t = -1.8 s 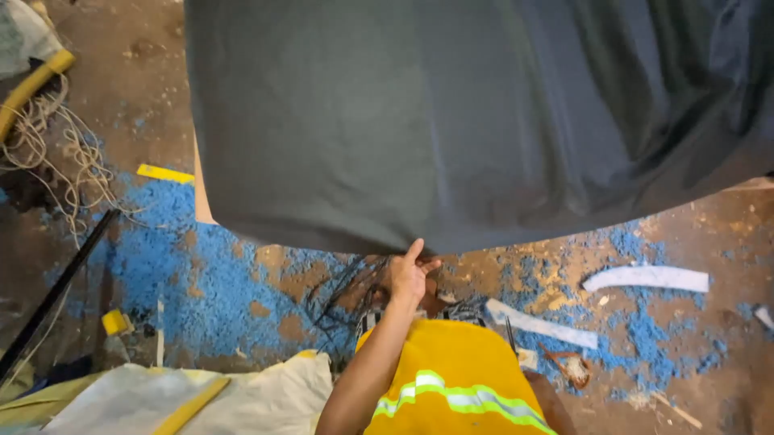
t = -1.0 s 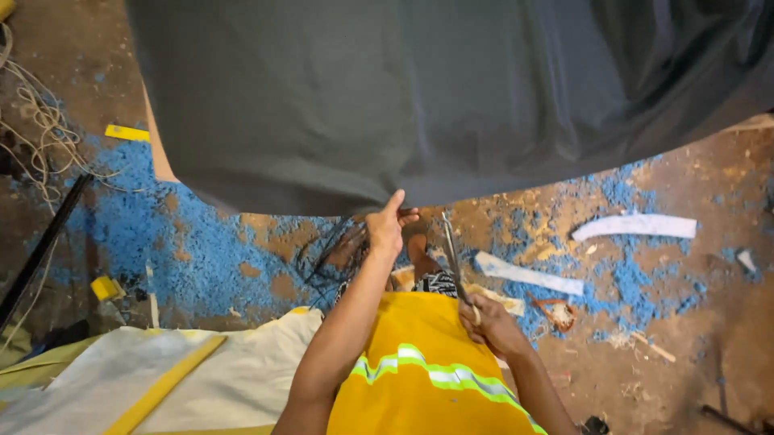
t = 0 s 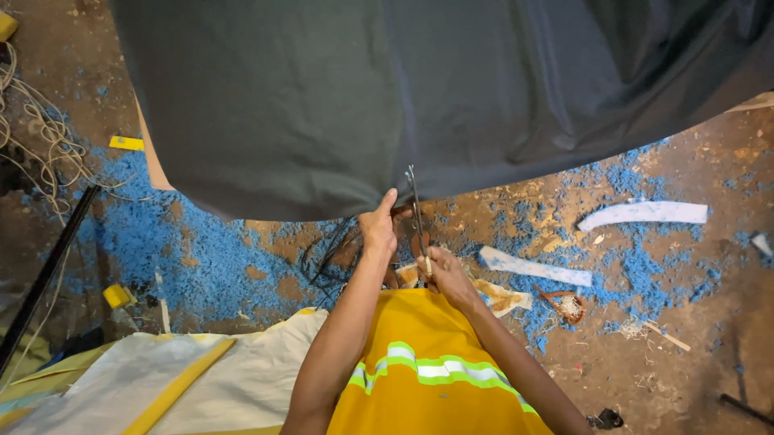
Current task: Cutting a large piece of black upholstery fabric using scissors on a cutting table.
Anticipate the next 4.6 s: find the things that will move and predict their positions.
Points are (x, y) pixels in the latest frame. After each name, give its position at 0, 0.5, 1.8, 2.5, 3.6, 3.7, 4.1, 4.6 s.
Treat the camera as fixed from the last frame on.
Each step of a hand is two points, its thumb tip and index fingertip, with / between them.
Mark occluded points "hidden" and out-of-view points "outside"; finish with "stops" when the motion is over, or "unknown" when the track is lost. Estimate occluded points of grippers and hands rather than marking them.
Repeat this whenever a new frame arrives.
large metal scissors: (420, 226) (418, 225) (419, 226) (415, 201) (413, 193) (413, 194) (412, 189) (408, 165)
black upholstery fabric piece: (327, 103) (327, 103) (322, 107) (318, 100) (313, 97) (314, 96) (316, 95) (311, 74)
left hand: (395, 190)/(391, 193) (395, 190)/(395, 196) (401, 189)/(406, 203) (399, 188)/(413, 197) (398, 191)/(413, 197) (398, 191)/(413, 197) (396, 188)/(411, 188) (397, 182)/(410, 187)
right hand: (415, 257)/(425, 267) (416, 259)/(425, 270) (416, 260)/(422, 272) (414, 232)/(419, 248) (412, 224)/(416, 239) (411, 228)/(416, 239) (411, 224)/(416, 239) (409, 200)/(410, 211)

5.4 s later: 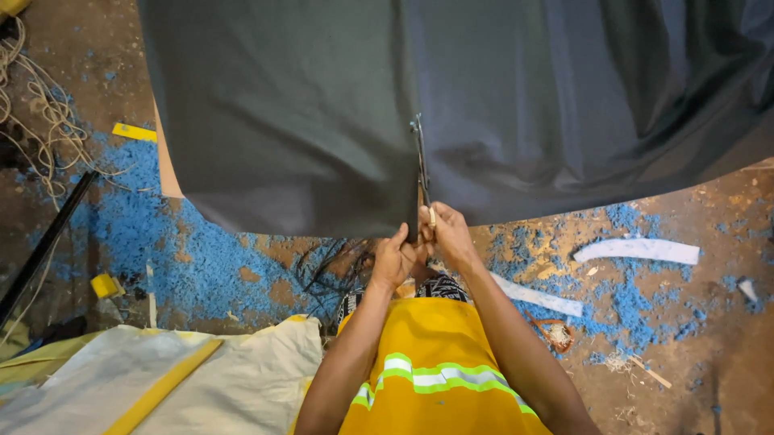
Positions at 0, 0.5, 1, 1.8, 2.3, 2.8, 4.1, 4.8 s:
large metal scissors: (424, 173) (423, 173) (420, 140) (414, 113) (413, 79) (413, 65) (414, 50) (407, 21)
black upholstery fabric piece: (333, 115) (331, 103) (330, 98) (328, 83) (329, 77) (328, 71) (316, 30) (316, 30)
left hand: (408, 214)/(418, 224) (410, 207)/(416, 223) (408, 217)/(423, 219) (404, 217)/(424, 215) (401, 214)/(422, 212) (405, 215)/(413, 207) (390, 146)/(385, 155) (412, 131)/(418, 111)
right hand: (419, 206)/(423, 222) (416, 208)/(423, 220) (415, 174)/(419, 191) (409, 147)/(412, 160) (407, 107)/(411, 126) (408, 97)/(422, 118) (409, 86)/(412, 97) (406, 53)/(411, 73)

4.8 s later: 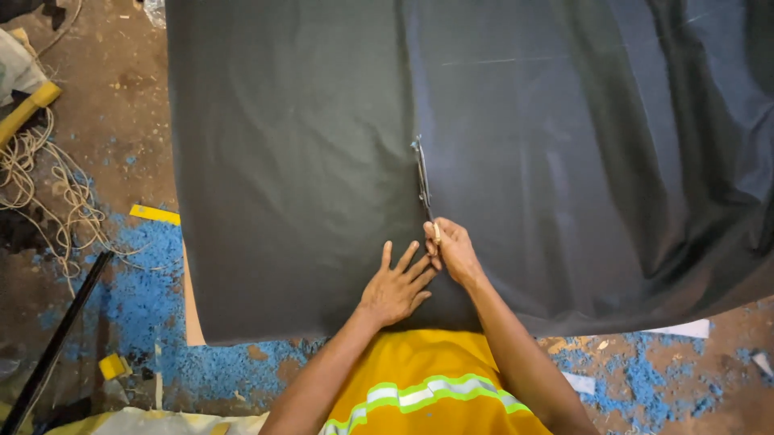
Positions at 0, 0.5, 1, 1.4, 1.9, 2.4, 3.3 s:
large metal scissors: (426, 193) (421, 183) (418, 155) (415, 131) (411, 119) (409, 98) (405, 49)
right hand: (426, 222)/(430, 238) (418, 216)/(425, 229) (415, 188)/(429, 203) (412, 159)/(419, 178) (412, 147)/(413, 166) (408, 137)/(417, 146) (405, 75)/(409, 95)

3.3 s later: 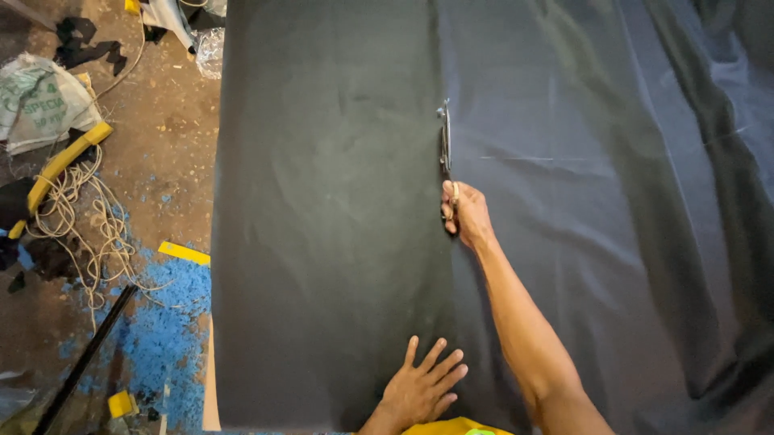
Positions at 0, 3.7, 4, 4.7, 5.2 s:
large metal scissors: (446, 157) (472, 350) outside outside outside
left hand: (457, 398)/(469, 368) (452, 393)/(461, 367) (305, 414)/(333, 374) outside (9, 383)/(5, 374)
right hand: (444, 182)/(447, 199) (518, 381)/(506, 392) outside outside outside

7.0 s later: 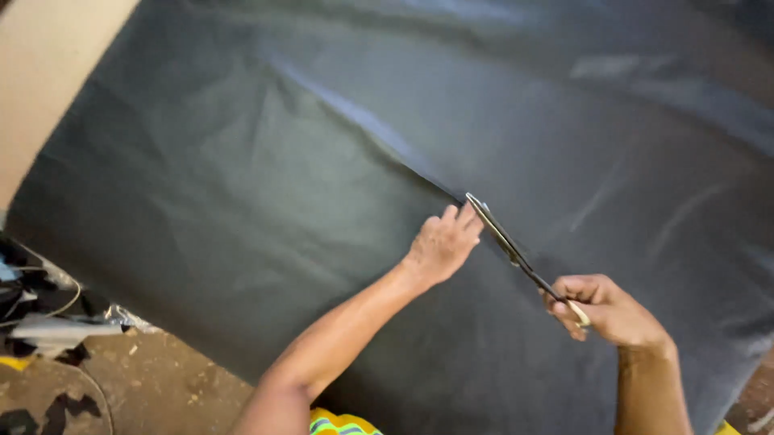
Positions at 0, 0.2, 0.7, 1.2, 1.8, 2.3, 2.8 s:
large metal scissors: (520, 260) (508, 241) (483, 236) (452, 224) (442, 211) (432, 206) (406, 185)
black upholstery fabric piece: (363, 242) (354, 238) (348, 233) (338, 231) (326, 229) (299, 226) (296, 235)
left hand: (473, 235)/(479, 214) (456, 233)/(463, 234) (478, 248)/(475, 257) (481, 258)/(486, 258) (479, 253)/(486, 256) (483, 252)/(482, 256) (488, 264)/(488, 272)
right hand: (547, 307)/(556, 316) (541, 275)/(551, 280) (520, 254)/(525, 266) (485, 250)/(493, 255) (475, 234)/(486, 242) (455, 232)/(475, 233) (431, 208)/(444, 217)

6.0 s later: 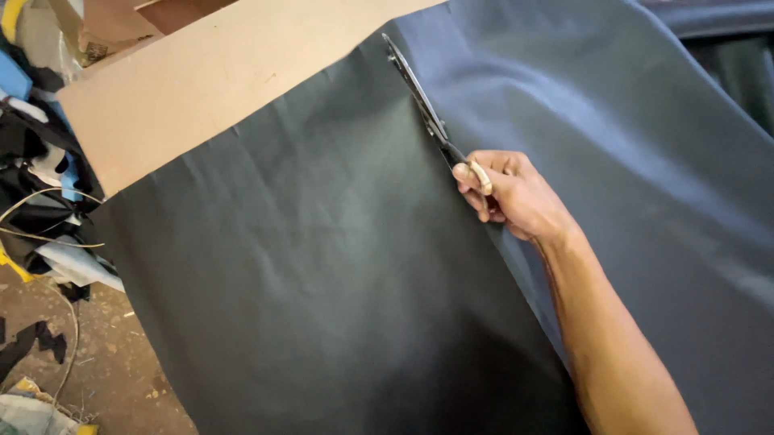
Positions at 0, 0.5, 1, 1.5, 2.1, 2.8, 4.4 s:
large metal scissors: (438, 129) (424, 110) (634, 276) outside outside hidden (384, 330)
black upholstery fabric piece: hidden hidden (369, 293) outside (463, 370) outside hidden
right hand: (454, 172)/(464, 192) (436, 153)/(452, 171) (622, 342)/(631, 383) outside outside outside (324, 287)/(332, 277)

